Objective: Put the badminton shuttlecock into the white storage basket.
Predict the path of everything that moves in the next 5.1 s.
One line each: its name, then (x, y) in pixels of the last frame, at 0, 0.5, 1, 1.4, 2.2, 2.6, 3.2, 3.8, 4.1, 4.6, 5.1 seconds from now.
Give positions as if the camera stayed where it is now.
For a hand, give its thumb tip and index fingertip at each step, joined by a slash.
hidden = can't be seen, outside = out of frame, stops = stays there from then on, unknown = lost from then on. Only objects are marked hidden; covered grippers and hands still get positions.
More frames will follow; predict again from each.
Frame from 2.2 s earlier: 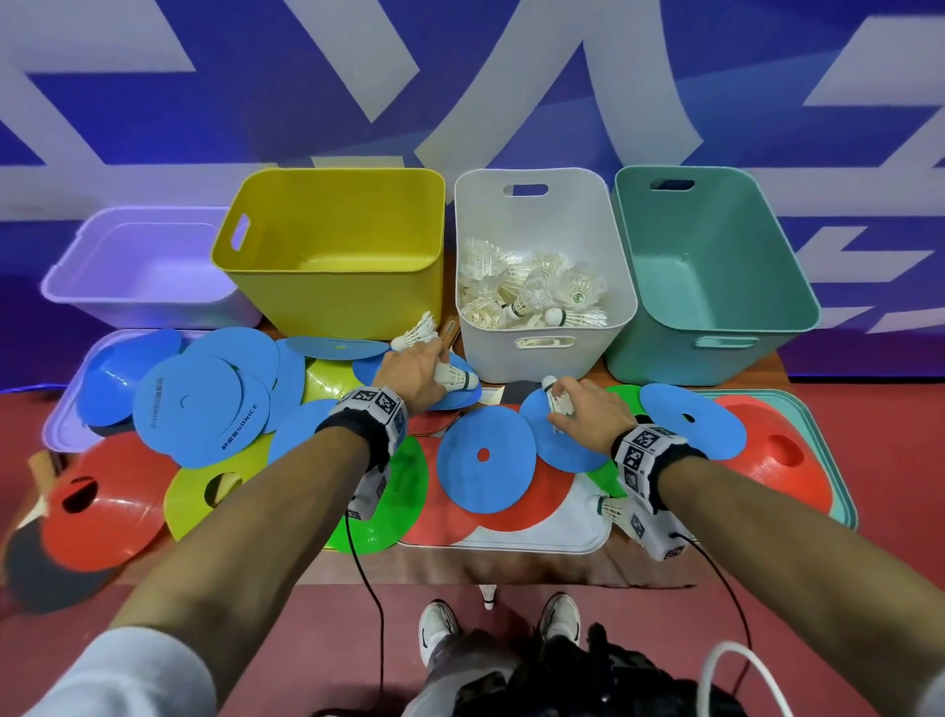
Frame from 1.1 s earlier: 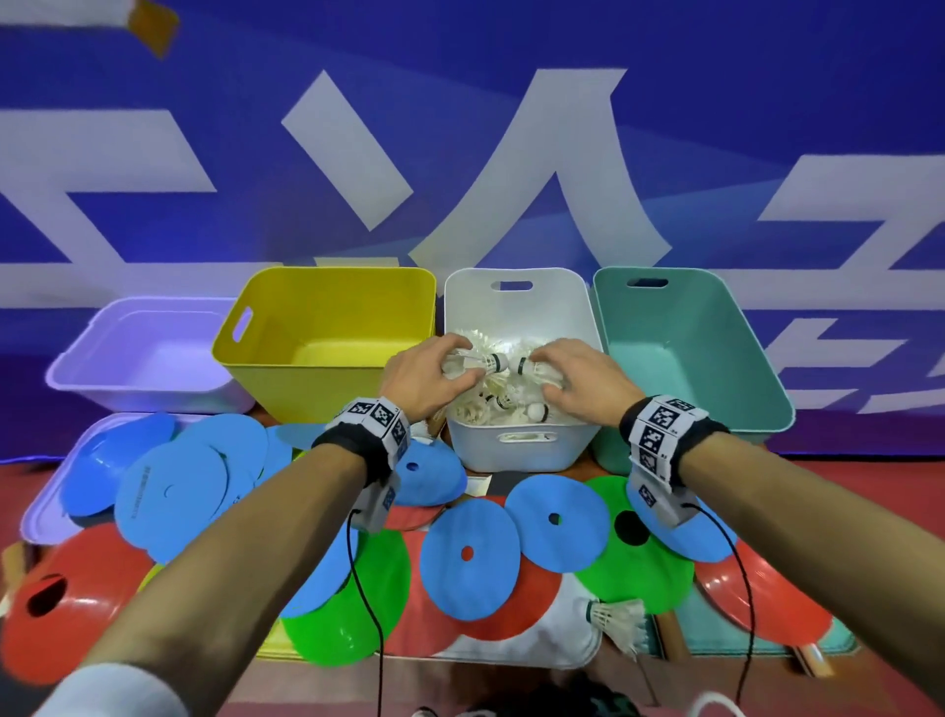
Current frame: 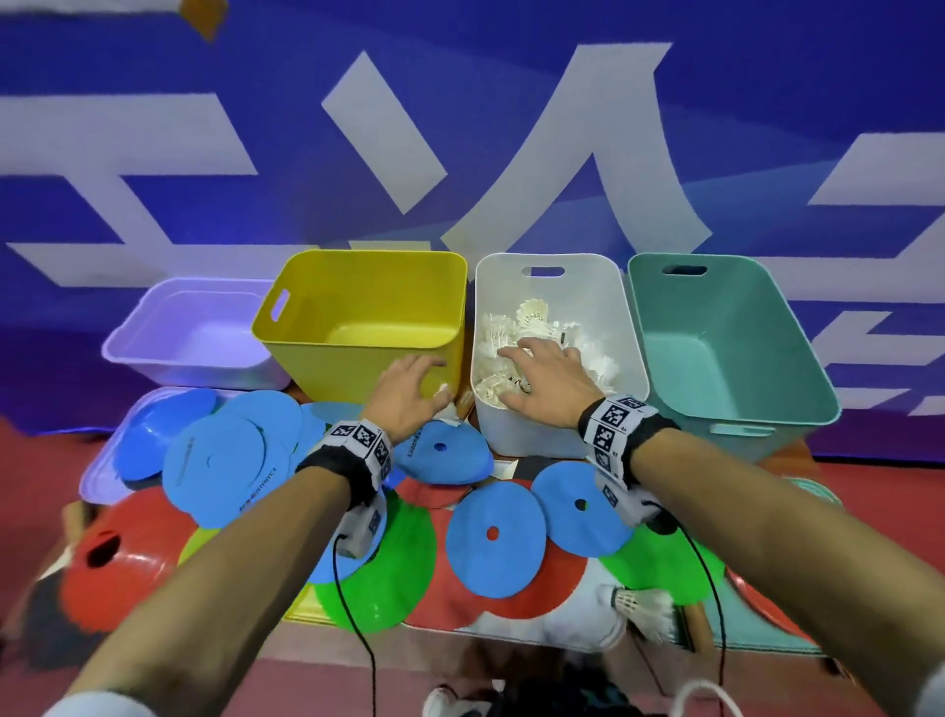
white feather shuttlecock: (430, 406) (430, 406) (426, 409) (410, 409) (502, 469) (578, 535) (584, 571) (557, 488) (528, 419) (518, 356) hidden
white feather shuttlecock: (644, 609) (644, 609) (644, 609) (644, 609) (644, 609) (644, 609) (624, 600) (610, 517) (589, 430) (593, 367) (578, 335)
left hand: (447, 391)/(443, 360) (385, 431)/(381, 395) (359, 437)/(354, 401) (389, 425)/(386, 388) (489, 485)/(493, 460) (570, 550)/(577, 508) (570, 583)/(577, 546) (535, 498)/(555, 470) (519, 423)/(525, 399) (513, 365)/(508, 342) (532, 327)/(523, 292)
right hand: (501, 393)/(501, 349) (424, 441)/(423, 398) (416, 436)/(436, 397) (408, 436)/(411, 394) (505, 489)/(509, 442) (638, 572)/(628, 512) (638, 628)/(632, 582) (612, 534)/(612, 507) (582, 439)/(591, 423) (580, 375)/(594, 357) (576, 323)/(600, 297)

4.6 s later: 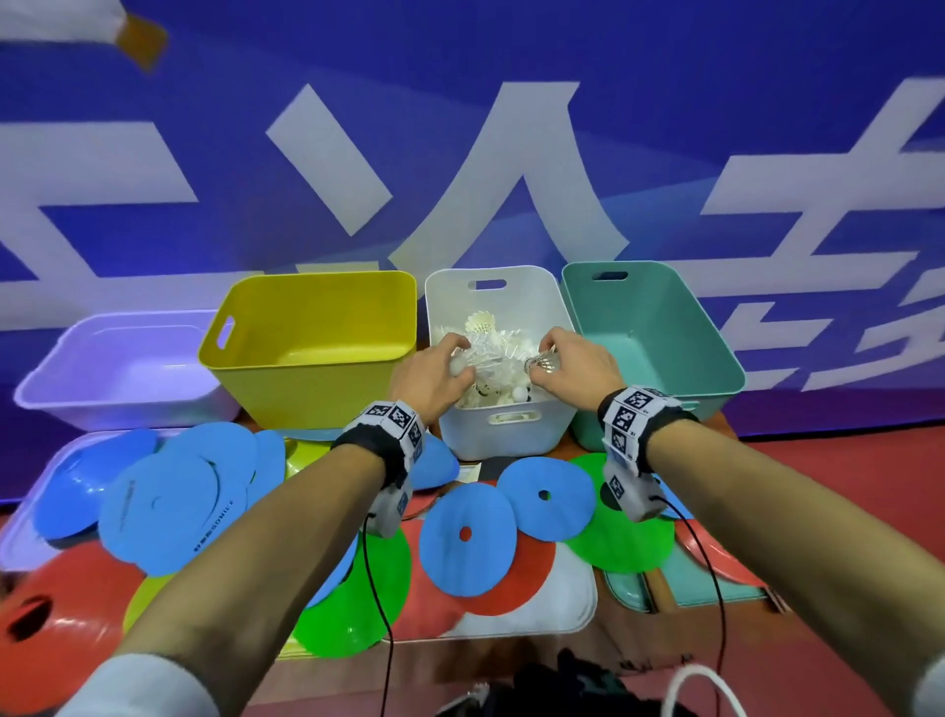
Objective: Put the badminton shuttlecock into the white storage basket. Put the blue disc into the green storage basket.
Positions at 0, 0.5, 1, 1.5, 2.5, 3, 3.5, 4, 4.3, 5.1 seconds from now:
white feather shuttlecock: (543, 362) (528, 337) stops
flat blue disc: (467, 537) (467, 537) (467, 537) (467, 537) (467, 537) (467, 537) (484, 522) (537, 505) (551, 505) (558, 490)
flat blue disc: (675, 500) (675, 500) (675, 500) (675, 500) (675, 500) (675, 500) (675, 500) (675, 500) (648, 474) (644, 456)
left hand: (473, 365)/(465, 345) (485, 330)/(473, 300) (466, 352)/(455, 319) (407, 427)/(399, 387) (427, 502)/(425, 464) (458, 513)/(458, 470) (474, 496)/(473, 462) (516, 483)/(543, 454) (535, 479)/(560, 452) (545, 465)/(573, 435)
right hand: (533, 368)/(544, 352) (525, 323)/(542, 300) (514, 339)/(520, 310) (451, 394)/(456, 360) (478, 513)/(495, 466) (499, 513)/(503, 495) (519, 493)/(514, 487) (573, 474)/(574, 461) (632, 496)/(640, 461) (666, 452)/(665, 450)

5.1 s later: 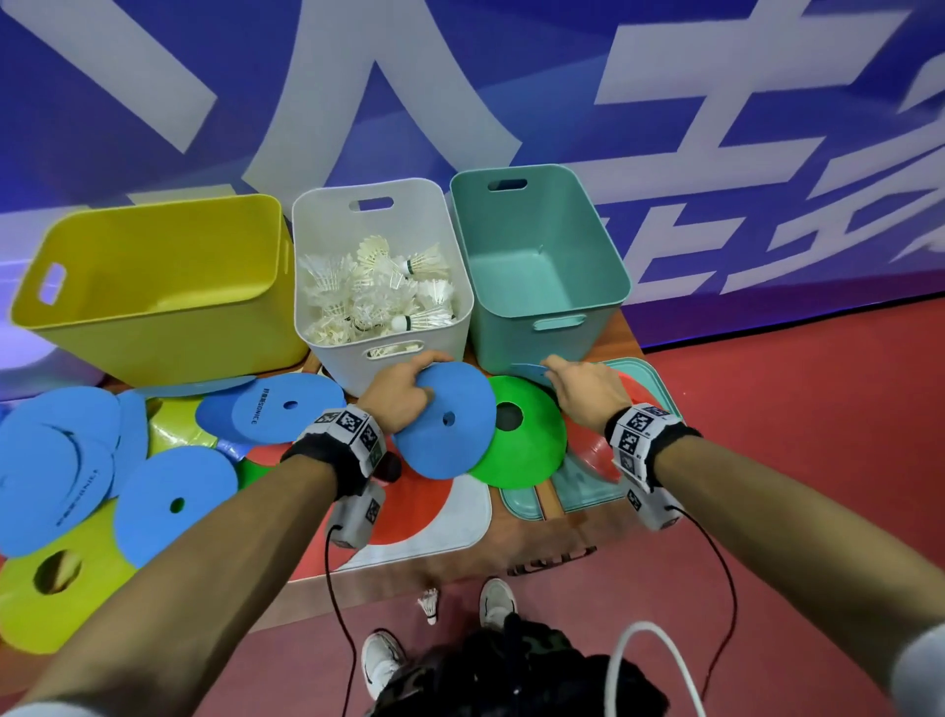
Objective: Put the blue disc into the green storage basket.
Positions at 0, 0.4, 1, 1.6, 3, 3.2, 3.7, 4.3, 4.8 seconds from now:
flat blue disc: (447, 418) (455, 368) (463, 282) (449, 272) (521, 294) stops
flat blue disc: (536, 375) (561, 364) (544, 241) (522, 288) hidden hidden hidden hidden hidden
left hand: (424, 396)/(453, 362) (427, 346)/(461, 311) (437, 259)/(471, 218) (425, 242)/(456, 205) (454, 261)/(447, 217) (442, 263)/(434, 227) (350, 336)/(345, 292) (346, 446)/(365, 392) (347, 453)/(349, 408)
right hand: (551, 370)/(553, 367) (562, 319)/(555, 316) (573, 191)/(562, 191) (526, 237)/(517, 238) (540, 238)/(534, 208) (503, 237)/(498, 204) (401, 308)/(400, 269) (398, 426)/(401, 385) (424, 472)/(417, 414)

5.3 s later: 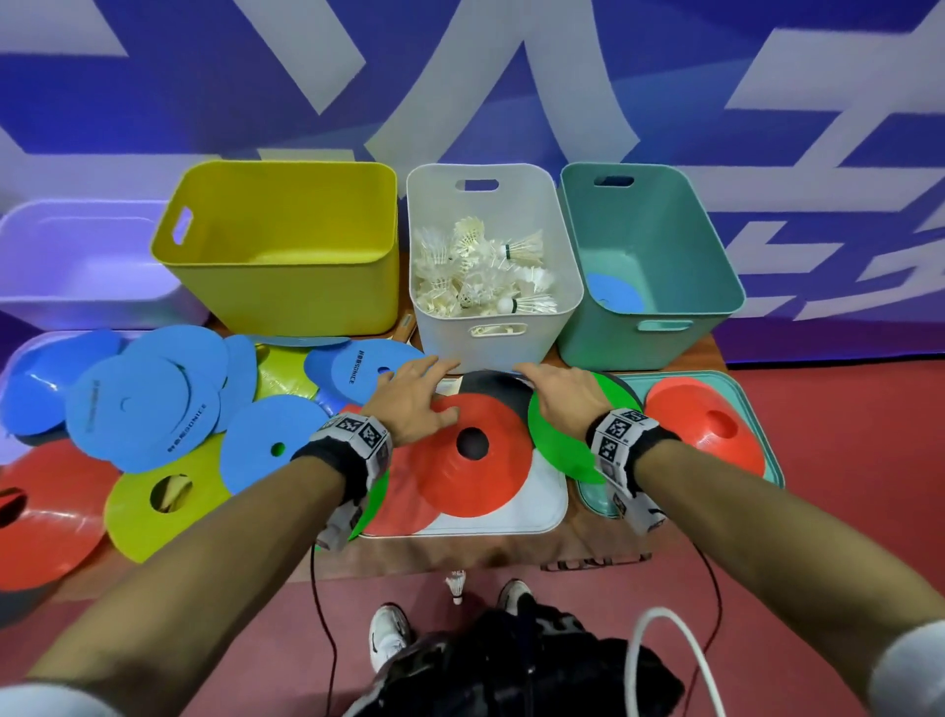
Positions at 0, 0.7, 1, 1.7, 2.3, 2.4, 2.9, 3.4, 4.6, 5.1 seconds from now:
flat blue disc: (486, 390) (428, 363) (355, 373) (289, 414) (286, 427) (285, 427) (273, 425) (273, 452) (468, 304) (608, 254)
flat blue disc: (378, 370) (378, 370) (378, 370) (378, 370) (384, 372) (383, 371) (347, 359) (293, 429) (467, 296) (621, 244)
left hand: (459, 410)/(456, 359) (401, 347)/(407, 314) (316, 368)/(324, 308) (243, 408)/(265, 353) (241, 420)/(266, 368) (240, 419)/(264, 367) (225, 403)/(241, 367) (250, 416)/(253, 374) (435, 279)/(447, 228) (587, 258)/(580, 198)
right hand: (542, 388)/(514, 363) (445, 321)/(442, 316) (368, 327)/(364, 315) (367, 394)/(383, 355) (365, 392)/(387, 376) (365, 392)/(386, 371) (333, 387)/(353, 362) (297, 438)/(306, 400) (500, 273)/(493, 243) (659, 233)/(642, 192)

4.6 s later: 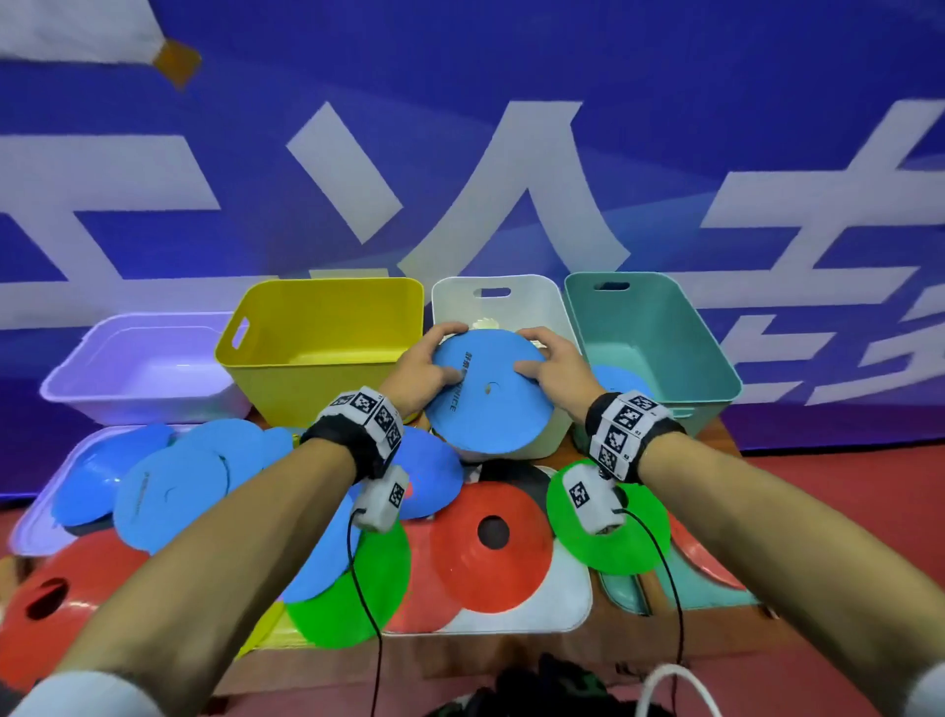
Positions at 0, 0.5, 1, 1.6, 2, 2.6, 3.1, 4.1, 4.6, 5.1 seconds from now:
flat blue disc: (489, 396) (619, 347) (638, 346) hidden hidden hidden hidden hidden hidden hidden
flat blue disc: (489, 389) (624, 341) (642, 340) (624, 377) (624, 377) hidden hidden hidden hidden hidden
flat blue disc: (329, 430) (329, 430) (329, 430) (329, 430) (329, 430) (329, 430) (319, 434) (295, 403) (291, 441) (233, 488)
left hand: (461, 375)/(470, 333) (593, 354)/(582, 304) (595, 348)/(570, 310) (550, 347)/(533, 319) (430, 381)/(416, 352) (240, 464)/(241, 426) (242, 475)/(245, 438) (263, 430)/(241, 374) (255, 444)/(242, 396) (178, 499)/(187, 437)
right hand: (517, 368)/(510, 344) (654, 331)/(635, 299) (677, 323)/(649, 303) (588, 329)/(593, 296) (465, 367)/(468, 321) (282, 457)/(277, 413) (302, 458)/(311, 419) (299, 372)/(289, 365) (311, 405)/(294, 401) (255, 450)/(246, 442)

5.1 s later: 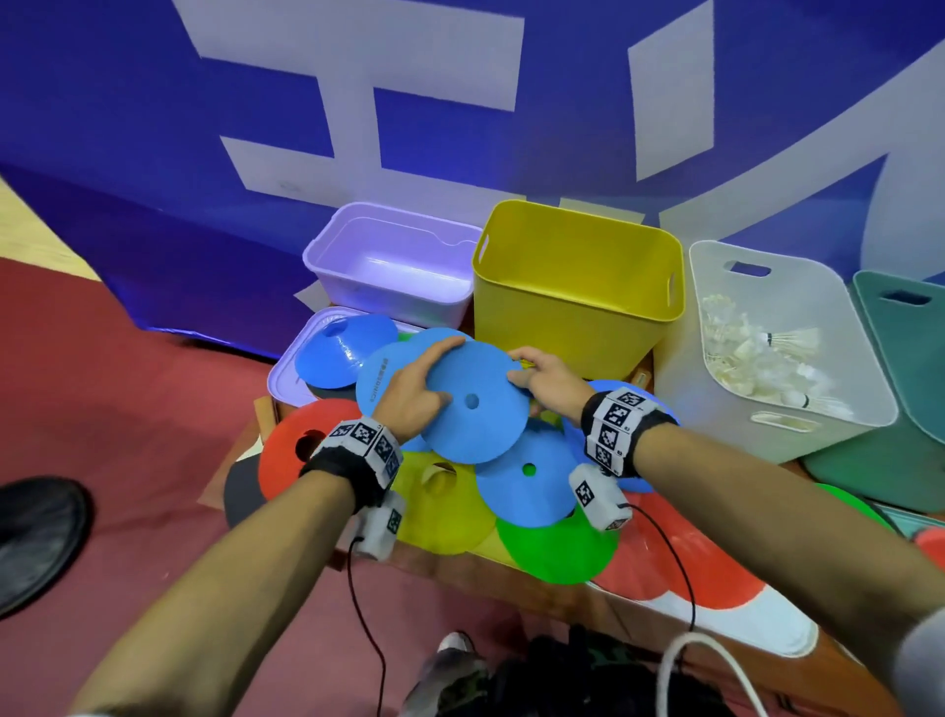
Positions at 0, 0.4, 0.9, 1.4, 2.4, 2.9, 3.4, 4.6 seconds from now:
flat blue disc: (472, 401) (380, 413) (346, 414) (342, 418) (485, 356) (718, 375) (860, 383) (934, 398)
flat blue disc: (393, 380) (393, 380) (393, 380) (408, 379) (551, 342) (817, 395) outside outside
left hand: (443, 398)/(461, 342) (351, 409)/(363, 355) (327, 408)/(322, 358) (314, 409)/(308, 363) (466, 349)/(481, 295) (709, 358)/(761, 310) (864, 368)/(931, 327) outside
right hand: (509, 372)/(500, 361) (458, 377)/(458, 350) (409, 389)/(400, 337) (401, 387)/(398, 337) (586, 321)/(556, 293) (878, 395)/(857, 348) outside outside

